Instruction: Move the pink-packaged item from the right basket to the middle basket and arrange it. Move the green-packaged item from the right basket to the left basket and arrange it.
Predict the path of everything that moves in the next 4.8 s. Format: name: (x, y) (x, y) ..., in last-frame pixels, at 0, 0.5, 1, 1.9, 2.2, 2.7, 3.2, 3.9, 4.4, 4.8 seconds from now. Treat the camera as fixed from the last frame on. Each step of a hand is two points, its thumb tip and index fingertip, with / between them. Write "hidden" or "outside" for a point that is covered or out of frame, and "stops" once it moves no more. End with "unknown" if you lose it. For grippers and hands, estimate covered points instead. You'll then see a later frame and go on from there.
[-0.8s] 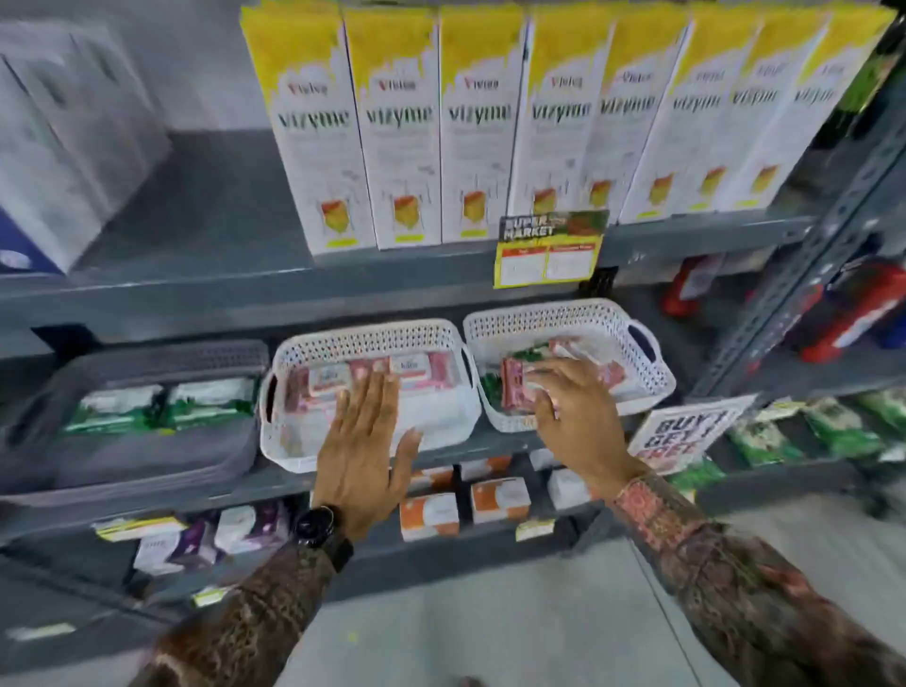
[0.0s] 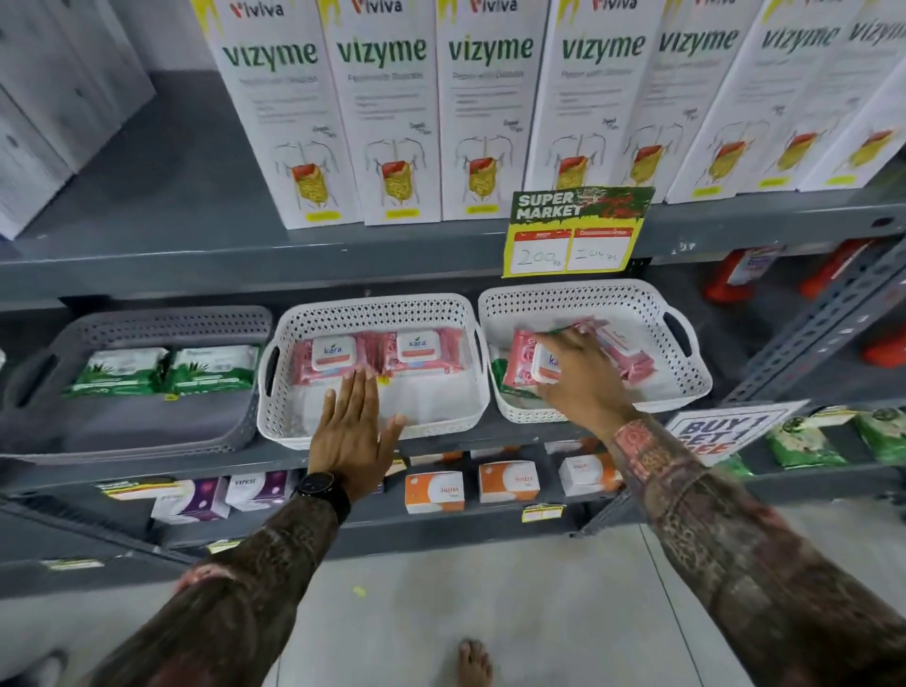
pink wipes pack: (539, 363) (368, 390) (383, 394) stops
pink wipes pack: (620, 350) (620, 350) (620, 350) (594, 326) (470, 306) (421, 373) (436, 377) stops
green wipes pack: (504, 381) (504, 381) (504, 381) (504, 381) (504, 381) (504, 381) (509, 372) (199, 338) (115, 384) (124, 398)
left hand: (398, 415)/(365, 375) (319, 419)/(284, 380) (357, 407)/(328, 366) (440, 396)/(414, 358) (392, 393)/(368, 355) (372, 402)/(354, 360) (375, 401)/(357, 361) (110, 413)/(85, 383) (69, 428)/(47, 395) (135, 401)/(113, 364)
right hand: (541, 389)/(535, 327) (374, 408)/(352, 359) (397, 376)/(386, 325) (584, 343)/(619, 309) (461, 344)/(475, 288) (418, 410)/(422, 343) (539, 396)/(504, 345) (219, 373)/(216, 317) (132, 412)/(114, 357) (249, 351)/(259, 292)

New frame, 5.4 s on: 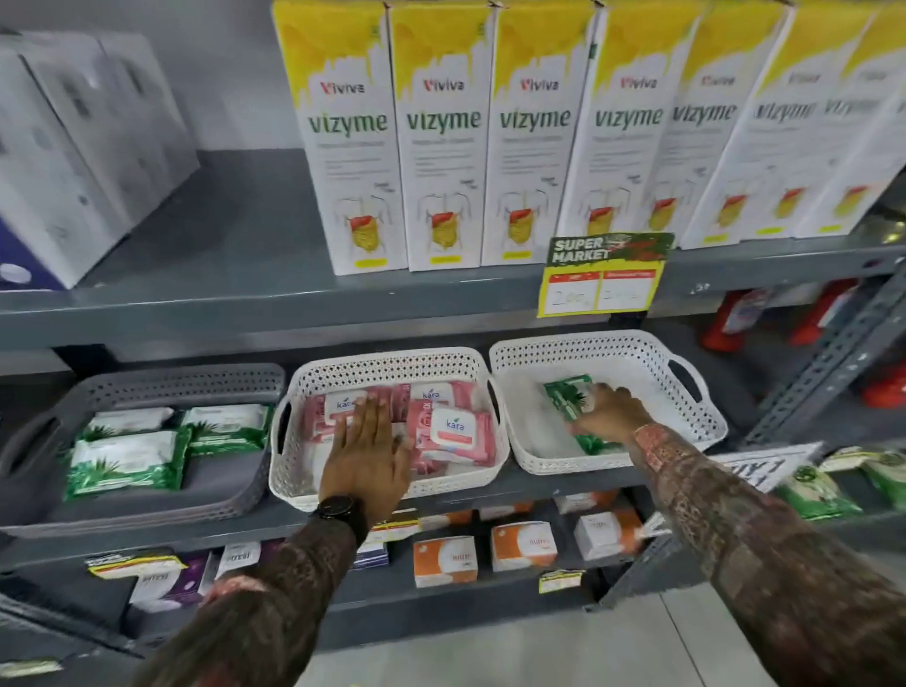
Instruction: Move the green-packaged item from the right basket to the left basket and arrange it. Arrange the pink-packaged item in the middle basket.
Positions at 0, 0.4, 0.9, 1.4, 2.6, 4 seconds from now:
pink wipes pack: (416, 453) (416, 453) (416, 453) (416, 453) (416, 453) (385, 448)
green wipes pack: (127, 462) (127, 462) (127, 462) (127, 462) (100, 484) (77, 484)
green wipes pack: (580, 409) (576, 401) (304, 365) (188, 450) (187, 471) (192, 475)
left hand: (403, 440)/(379, 399) (409, 442)/(385, 401) (162, 482)/(140, 448) (105, 498)/(81, 465) (124, 436)/(122, 405) (386, 469)/(394, 414)
right hand: (567, 432)/(595, 398) (568, 428)/(599, 395) (318, 406)/(305, 348) (231, 459)/(203, 417) (149, 459)/(199, 408) (435, 454)/(433, 406)

